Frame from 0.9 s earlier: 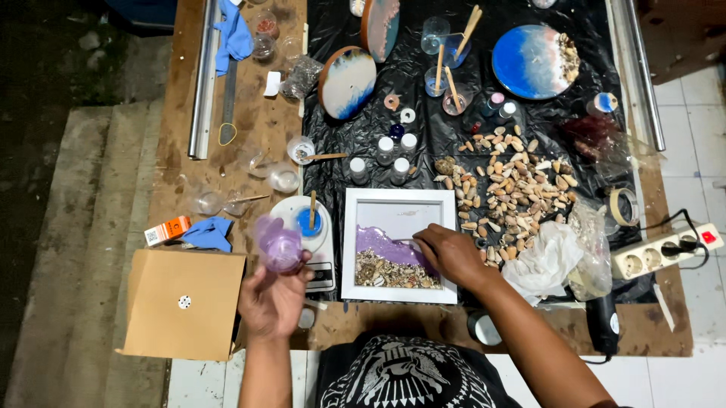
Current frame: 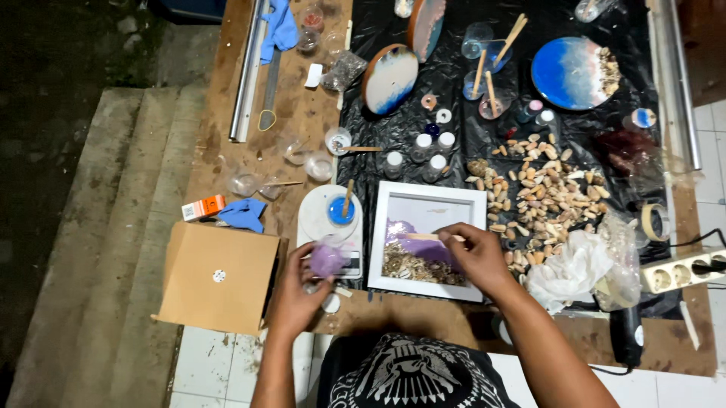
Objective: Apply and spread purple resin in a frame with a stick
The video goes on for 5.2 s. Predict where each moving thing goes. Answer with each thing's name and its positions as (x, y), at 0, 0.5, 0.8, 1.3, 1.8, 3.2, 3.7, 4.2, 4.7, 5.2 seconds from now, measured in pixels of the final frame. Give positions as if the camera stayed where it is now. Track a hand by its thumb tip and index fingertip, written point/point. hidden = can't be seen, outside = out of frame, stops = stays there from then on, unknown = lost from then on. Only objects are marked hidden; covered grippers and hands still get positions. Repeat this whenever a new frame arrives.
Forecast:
plastic cup of purple resin: (327, 261) (304, 229) (296, 221) stops
purple-tipped wooden stick: (432, 237) (321, 219) (311, 216) stops
blue-tipped wooden stick: (347, 198) (347, 198) (347, 198) (347, 198) (347, 203) (373, 211) (380, 215) (344, 236) (344, 253) (345, 249)
blue rubber glove: (242, 214) (242, 214) (242, 214) (242, 214) (242, 214) (176, 210) (102, 235) (204, 262) (247, 241) (166, 263)
left hand: (332, 280)/(315, 245) (299, 246)/(301, 214) (292, 234)/(292, 205) (288, 233)/(281, 187) (261, 219)/(260, 200) (154, 214)/(149, 201) (45, 239)/(46, 235) (141, 250)/(157, 232) (228, 249)/(221, 217) (133, 250)/(149, 242)
right hand: (443, 235)/(437, 237) (328, 220)/(321, 213) (323, 218)/(311, 201) (333, 205)/(336, 193) (342, 192)/(344, 187) (368, 213)/(364, 205) (384, 220)/(382, 210) (354, 235)/(350, 228) (361, 249)/(358, 245) (365, 247)/(361, 241)

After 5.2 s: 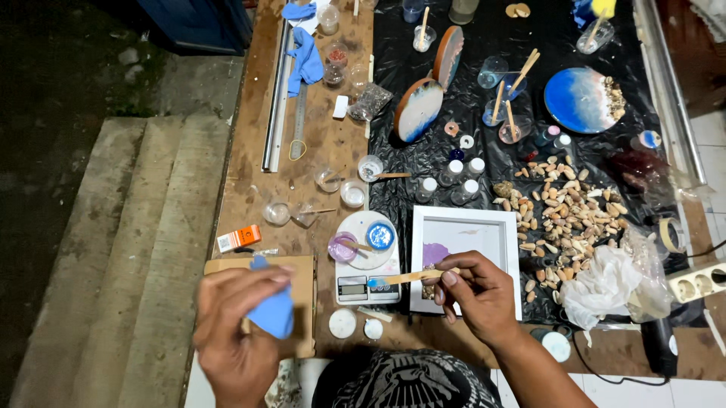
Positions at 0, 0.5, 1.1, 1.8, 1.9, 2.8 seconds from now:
blue-tipped wooden stick: (408, 277) (389, 288) (396, 284) (432, 288) (421, 296) (442, 301)
blue rubber glove: (271, 303) (322, 276) (360, 292) (291, 294) (296, 295) (277, 248)
left hand: (265, 294)/(282, 285) (289, 279)/(300, 256) (350, 298)/(355, 275) (268, 290)/(272, 275) (298, 306)/(302, 278) (263, 255)/(256, 245)
right hand: (448, 275)/(440, 270) (426, 286)/(417, 280) (411, 293)/(402, 282) (472, 292)/(456, 291) (460, 304)/(446, 293) (468, 327)/(462, 304)

